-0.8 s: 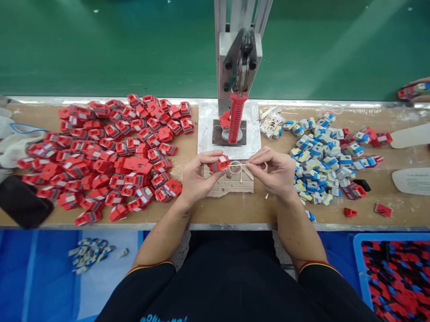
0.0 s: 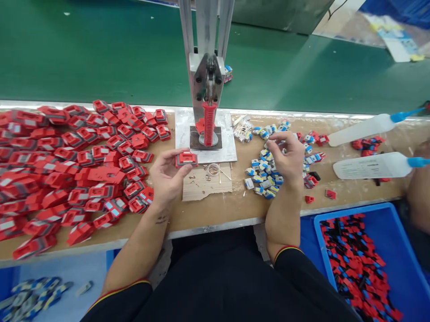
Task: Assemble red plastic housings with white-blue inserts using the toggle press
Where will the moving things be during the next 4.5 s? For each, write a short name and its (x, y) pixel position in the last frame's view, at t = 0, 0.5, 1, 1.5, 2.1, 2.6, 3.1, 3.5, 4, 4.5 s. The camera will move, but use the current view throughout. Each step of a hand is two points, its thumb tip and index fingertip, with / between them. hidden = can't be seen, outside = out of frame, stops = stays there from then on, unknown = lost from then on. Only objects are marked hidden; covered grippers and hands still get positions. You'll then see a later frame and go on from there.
red plastic housing: (187, 159) (178, 159) (194, 171) (199, 171) (199, 168) (159, 139) (187, 121) (190, 122) (187, 121) (195, 125)
white-blue insert: hidden hidden (228, 162) (211, 173) (211, 175) (172, 146) (197, 129) (197, 132) (194, 132) hidden
red toggle press lever: (209, 123) (209, 123) (209, 123) (209, 123) (209, 123) (209, 123) (219, 128) outside outside outside
assembled red housing with insert: (200, 125) (200, 125) (200, 125) (200, 125) (200, 125) (200, 125) (200, 125) (200, 125) (221, 122) (242, 101)
left hand: (193, 165)/(180, 153) (180, 161)/(176, 148) (194, 175)/(198, 157) (204, 179)/(206, 160) (206, 186)/(200, 163) (177, 153)/(163, 135) (204, 137)/(193, 115) (204, 137)/(195, 115) (201, 137)/(188, 115) (206, 134)/(195, 113)
right hand: (265, 142)/(263, 141) (265, 144)/(258, 140) (226, 173)/(225, 152) (206, 185)/(203, 168) (200, 188)/(214, 171) (214, 155)/(213, 144) (245, 177)/(224, 159) unknown

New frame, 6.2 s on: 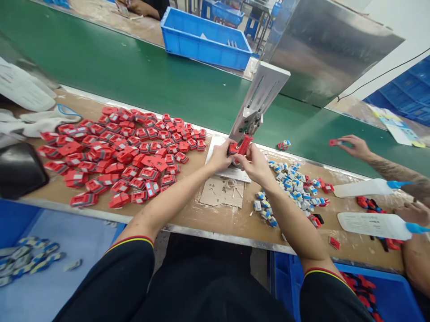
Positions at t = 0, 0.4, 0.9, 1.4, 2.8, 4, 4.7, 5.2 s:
red plastic housing: (201, 145) (204, 144) (208, 144) (227, 171) (227, 179) (227, 177) (229, 180) (230, 182)
thin wooden stick: (239, 191) (239, 191) (237, 187) (233, 182) (240, 190) stops
cotton swab: hidden hidden hidden hidden hidden (263, 173) (235, 183) (235, 187)
left hand: (236, 157)/(237, 146) (209, 147)/(218, 138) (203, 146)/(207, 145) (232, 181)/(225, 168) (228, 187)/(222, 180) (231, 187)/(227, 173) (231, 193)/(231, 177) (231, 195)/(233, 180)
right hand: (232, 156)/(245, 157) (261, 164)/(257, 166) (237, 187)/(237, 185) (234, 182)/(230, 185) (283, 186)/(282, 185) (266, 174)/(254, 169) (237, 185)/(233, 188) (236, 188)/(236, 197)

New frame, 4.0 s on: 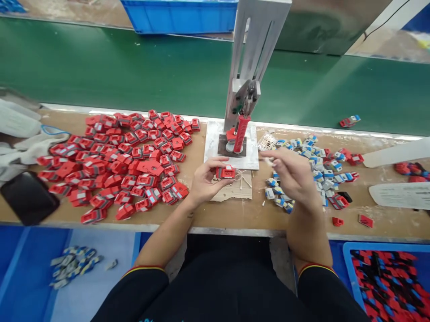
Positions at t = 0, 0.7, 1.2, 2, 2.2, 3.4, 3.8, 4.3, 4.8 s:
red plastic housing: (226, 173) (232, 173) (236, 175) (235, 178) (235, 178) (229, 183) (229, 185) (230, 181) (230, 174)
cotton swab: (269, 162) (238, 176) (239, 181) (238, 186) (237, 186) (234, 191) (232, 194) (232, 191) (231, 190)
left hand: (234, 182)/(227, 167) (235, 188)/(231, 172) (235, 191)/(234, 176) (235, 196)/(233, 178) (235, 197)/(234, 178) (232, 202)/(233, 186) (229, 205)/(234, 189) (230, 201)/(232, 184) (227, 193)/(228, 178)
right hand: (273, 163)/(257, 158) (241, 179)/(237, 182) (240, 182)/(243, 191) (238, 186)/(242, 196) (238, 186)/(242, 197) (235, 192)/(238, 203) (234, 195)/(238, 205) (234, 190)/(237, 200) (230, 190)/(229, 199)

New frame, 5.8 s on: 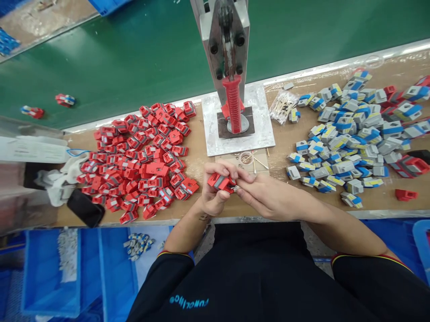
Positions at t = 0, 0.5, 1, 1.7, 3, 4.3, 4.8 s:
red plastic housing: (222, 182) (223, 184) (222, 187) (222, 184) (222, 187) (200, 182) (193, 155)
cotton swab: (236, 188) (237, 191) (236, 192) (233, 190) (234, 192) (259, 204) (298, 100)
left hand: (229, 195)/(223, 179) (229, 197)/(227, 182) (229, 200)/(225, 185) (225, 196)/(222, 181) (229, 198)/(223, 185) (185, 190)/(204, 171) (195, 154)/(193, 145)
right hand: (232, 193)/(233, 199) (235, 196)/(238, 202) (237, 198)/(240, 205) (230, 195)/(233, 199) (230, 197)/(238, 211) (261, 211)/(272, 215) (296, 108)/(295, 111)

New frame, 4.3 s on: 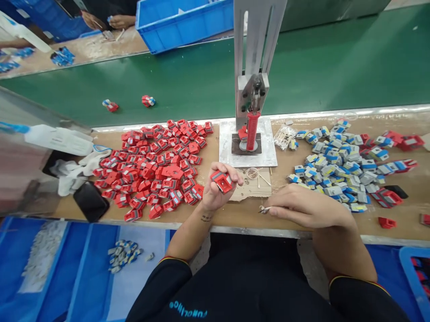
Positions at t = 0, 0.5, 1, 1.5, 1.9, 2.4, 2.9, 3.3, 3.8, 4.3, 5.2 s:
red plastic housing: (222, 182) (214, 163) (212, 161) (226, 160) (235, 164) (235, 162) (239, 166) (246, 174) (248, 175) (247, 175) (239, 169)
thin wooden stick: (264, 179) (264, 179) (264, 179) (265, 168) (256, 171) (253, 171) (267, 167) (265, 172) (260, 173) stops
cotton swab: (265, 209) (297, 134) hidden hidden hidden hidden hidden hidden hidden hidden hidden
left hand: (214, 183)/(223, 175) (217, 161)/(213, 155) (208, 158)/(209, 154) (235, 166)/(220, 157) (245, 172)/(232, 161) (241, 170)/(232, 157) (246, 172)/(238, 160) (254, 180)/(248, 167) (257, 182)/(252, 170) (255, 182)/(251, 170) (248, 173)/(243, 163)
right hand: (268, 212)/(275, 222) (295, 139)/(295, 142) (316, 128)/(315, 127) (265, 171)/(264, 167) (255, 170)/(253, 174) (253, 172)/(254, 175) (274, 163)/(283, 165) (273, 170)/(283, 172) (265, 172)/(275, 176) (266, 171)/(276, 175) (260, 172)/(263, 175)

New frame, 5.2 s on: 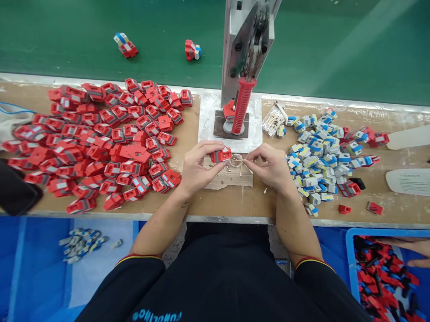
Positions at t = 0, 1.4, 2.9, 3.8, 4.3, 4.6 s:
red plastic housing: (220, 156) (222, 158) (210, 144) (221, 167) (221, 168) (220, 164)
thin wooden stick: (241, 160) (243, 161) (246, 171) hidden hidden hidden
white-blue insert: (281, 131) (281, 131) (282, 130) (242, 167) (234, 170) (231, 169)
left hand: (230, 161)/(225, 149) (230, 163)/(227, 152) (208, 148)/(209, 136) (216, 159)/(231, 158) (229, 164)/(233, 162) (221, 164)/(222, 153)
right hand: (243, 159)/(246, 163) (247, 160)/(256, 165) (281, 138)/(281, 127) (230, 184)/(237, 157) (226, 185)/(226, 165) (223, 177)/(227, 163)

